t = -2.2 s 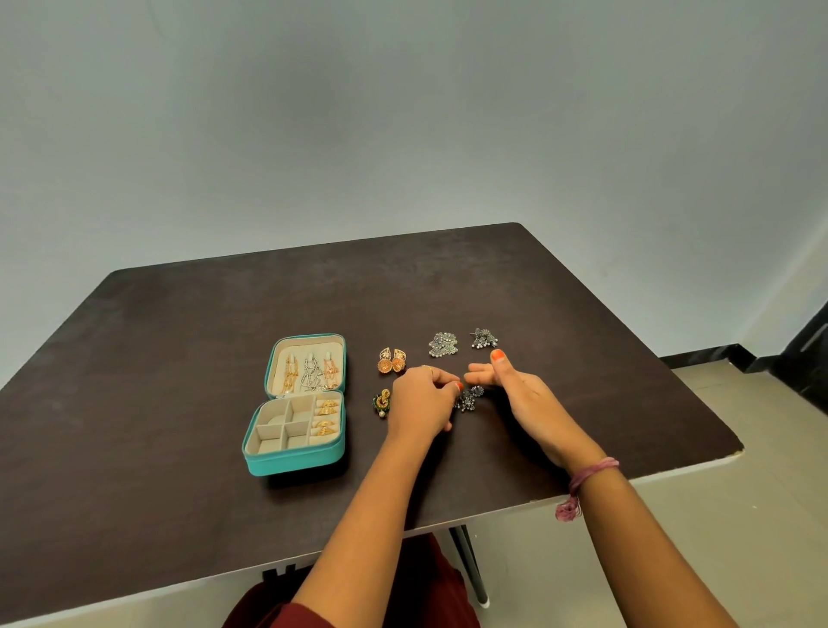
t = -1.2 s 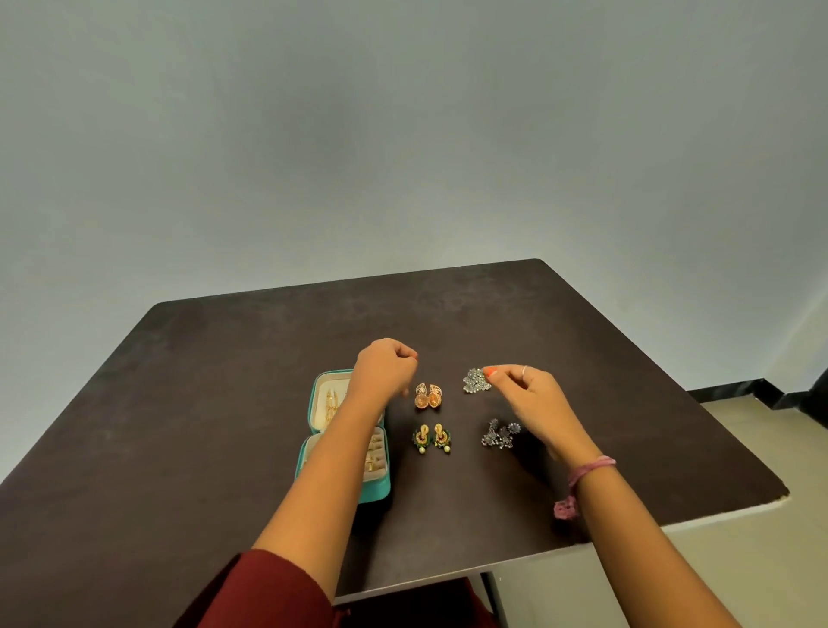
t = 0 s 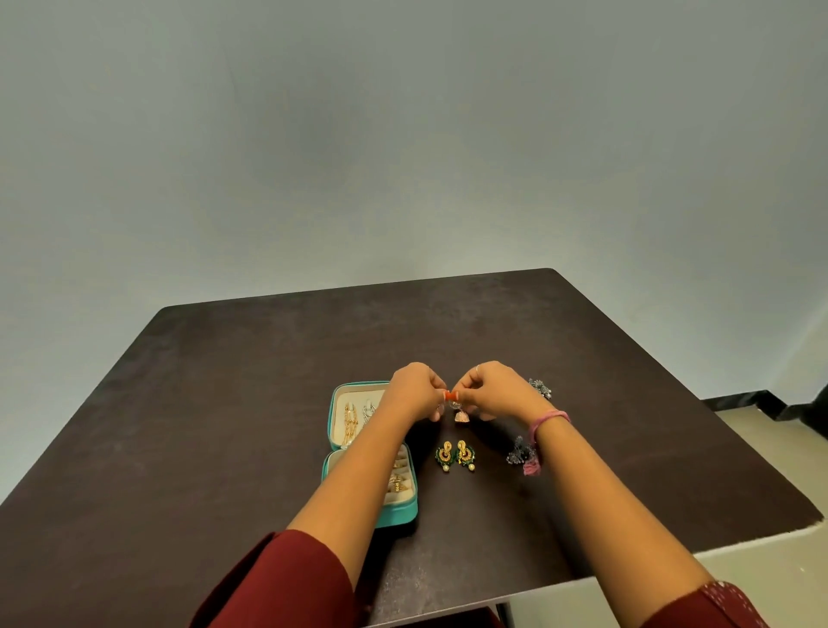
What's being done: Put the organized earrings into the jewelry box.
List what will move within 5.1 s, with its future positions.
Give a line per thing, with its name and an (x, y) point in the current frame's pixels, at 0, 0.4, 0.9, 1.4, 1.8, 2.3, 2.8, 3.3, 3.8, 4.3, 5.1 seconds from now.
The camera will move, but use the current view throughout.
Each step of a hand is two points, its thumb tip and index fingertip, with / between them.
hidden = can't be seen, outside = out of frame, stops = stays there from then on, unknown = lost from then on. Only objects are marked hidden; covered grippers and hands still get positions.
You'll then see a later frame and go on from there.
rose-gold bell earring: (439, 409) (430, 386) (413, 378) (383, 389) (348, 413) (317, 456) (330, 511) (335, 533) (340, 538) (342, 539) (327, 544)
rose-gold bell earring: (461, 412) (460, 376) (436, 386) (406, 393) (386, 404) (354, 448) (355, 474) (359, 477) (360, 477) (359, 480) (334, 515)
left hand: (444, 396)/(448, 392) (430, 364)/(438, 359) (405, 356)/(421, 346) (362, 361)/(394, 357) (326, 384)/(361, 377) (305, 452)/(326, 423) (324, 505)/(332, 476) (337, 523)/(346, 505) (341, 520)/(347, 521) (339, 516)/(340, 520) (334, 526)/(322, 512)
right hand: (457, 393)/(453, 403) (463, 355)/(457, 358) (448, 366)/(433, 358) (450, 343)/(404, 364) (431, 361)/(385, 376) (392, 409)/(361, 420) (370, 463)/(358, 443) (375, 464)/(363, 445) (374, 463)/(362, 445) (366, 469)/(359, 449) (350, 499)/(338, 495)

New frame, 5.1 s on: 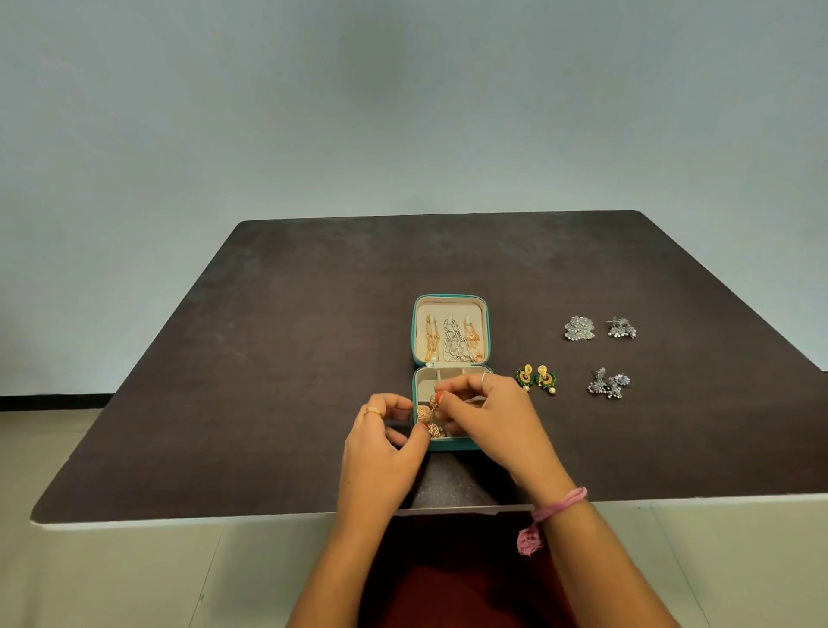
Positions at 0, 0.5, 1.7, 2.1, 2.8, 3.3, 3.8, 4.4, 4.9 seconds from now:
green and gold pearl earring: (525, 377) (525, 377) (525, 377) (525, 377) (528, 381) (528, 356) (527, 325) (490, 293) (476, 287)
green and gold pearl earring: (546, 378) (546, 378) (546, 378) (546, 378) (545, 379) (546, 379) (542, 324) (536, 301) (525, 293)
left hand: (426, 421)/(417, 406) (422, 420)/(431, 414) (408, 417)/(427, 399) (406, 388)/(413, 382) (525, 356)/(512, 349) (520, 352)/(517, 344) (525, 313)/(528, 310) (488, 275)/(496, 262) (451, 268)/(484, 258)
right hand: (442, 399)/(433, 393) (444, 399)/(432, 392) (449, 412)/(436, 419) (483, 396)/(470, 395) (546, 361)/(541, 364) (545, 363)/(532, 365) (545, 314)/(534, 300) (538, 285)/(531, 273) (542, 273)/(520, 264)

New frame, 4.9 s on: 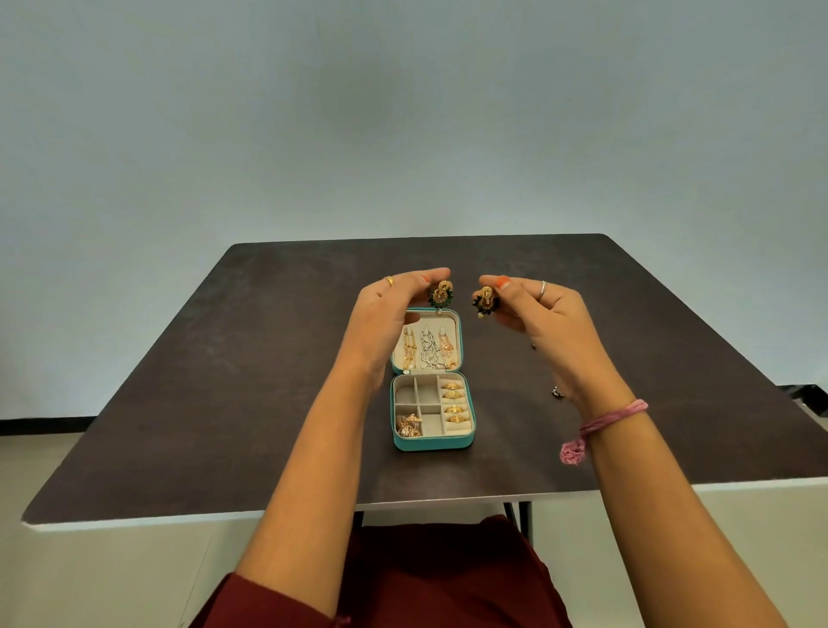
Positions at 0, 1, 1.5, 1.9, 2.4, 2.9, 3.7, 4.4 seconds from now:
green and gold pearl earring: (441, 295) (431, 375) hidden hidden hidden (423, 394) stops
green and gold pearl earring: (485, 300) (461, 353) (464, 355) (464, 356) (461, 360) (434, 372) (421, 388) (426, 391)
left hand: (420, 279)/(449, 271) (436, 376)/(434, 355) (429, 379)/(424, 374) (425, 380)/(418, 365) (424, 364)/(415, 356) (372, 349)/(376, 350) (371, 357)/(376, 357) (370, 359)/(376, 357)
right hand: (499, 283)/(481, 276) (467, 353)/(459, 330) (471, 355)/(461, 333) (470, 356)/(460, 335) (468, 359)/(460, 336) (443, 369)/(430, 352) (422, 383)/(411, 373) (426, 377)/(417, 373)

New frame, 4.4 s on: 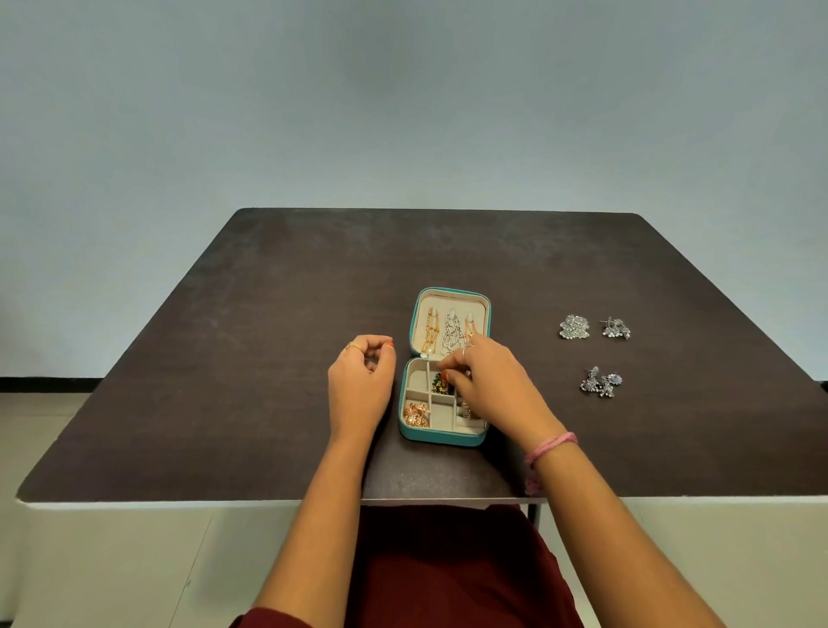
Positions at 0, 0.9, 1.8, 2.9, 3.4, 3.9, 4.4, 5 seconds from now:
dark silver dangling earring: (590, 381) (590, 381) (601, 386) (568, 333) (538, 337) (497, 326) (456, 363) (443, 413)
dark silver dangling earring: (609, 385) (609, 385) (616, 386) (610, 362) (600, 326) (563, 320) (515, 333) (495, 343)
left hand: (386, 342)/(392, 340) (555, 334)/(566, 331) (598, 386)/(603, 364) (556, 336)/(581, 300) (532, 308)/(532, 284) (487, 303)/(503, 281) (445, 345)/(466, 322) (424, 409)/(459, 383)
right hand: (445, 365)/(436, 359) (625, 359)/(616, 353) (629, 378)/(624, 376) (628, 334)/(611, 315) (612, 293)/(602, 275) (572, 292)/(561, 269) (546, 284)/(514, 288) (520, 306)/(492, 304)

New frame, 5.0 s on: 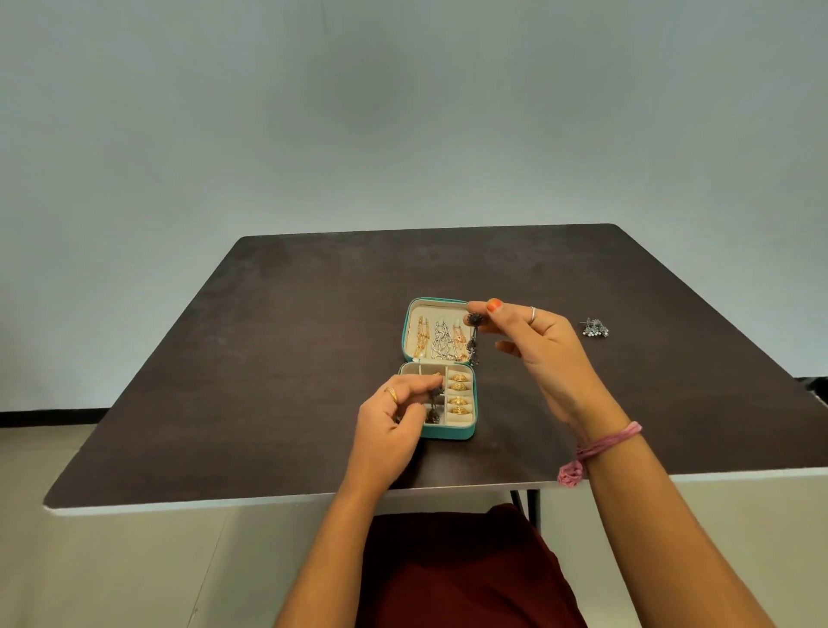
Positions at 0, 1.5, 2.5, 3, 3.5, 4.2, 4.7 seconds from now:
dark silver dangling earring: (474, 339) (435, 396) (436, 412) stops
left hand: (415, 406)/(445, 379) (368, 403)/(384, 377) (370, 394)/(386, 371) (499, 352)/(522, 327) (561, 340)/(538, 322) (549, 321)/(545, 316) (544, 329)/(548, 327)
right hand: (492, 304)/(468, 305) (442, 364)/(426, 366) (463, 350)/(444, 368) (553, 343)/(543, 340) (570, 329)/(571, 312) (567, 327)/(560, 324) (560, 334)/(552, 320)

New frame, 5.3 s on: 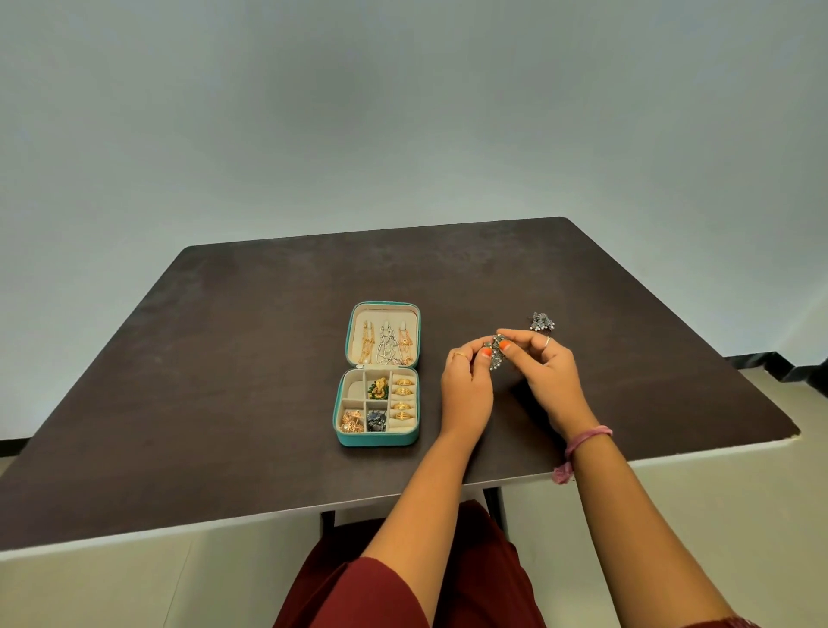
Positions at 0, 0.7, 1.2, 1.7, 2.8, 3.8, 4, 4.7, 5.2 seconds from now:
bright silver filigree earring: (493, 356) (424, 353) (347, 371) (353, 387) stops
bright silver filigree earring: (498, 347) (451, 350) (401, 347) (397, 345) (344, 381) (348, 384) stops
left hand: (481, 351)/(492, 338) (417, 343)/(420, 329) (341, 359)/(345, 354) (340, 375)/(348, 381) (297, 365)/(297, 360) (299, 364)/(299, 359) (300, 366)/(300, 360) (300, 357)/(301, 350) (460, 323)/(465, 320)
right hand: (504, 347)/(497, 334) (463, 340)/(451, 328) (415, 338)/(403, 329) (410, 340)/(399, 330) (356, 374)/(348, 374) (350, 374)/(364, 390) (353, 376)/(369, 388) (420, 338)/(418, 341) (543, 337)/(538, 342)

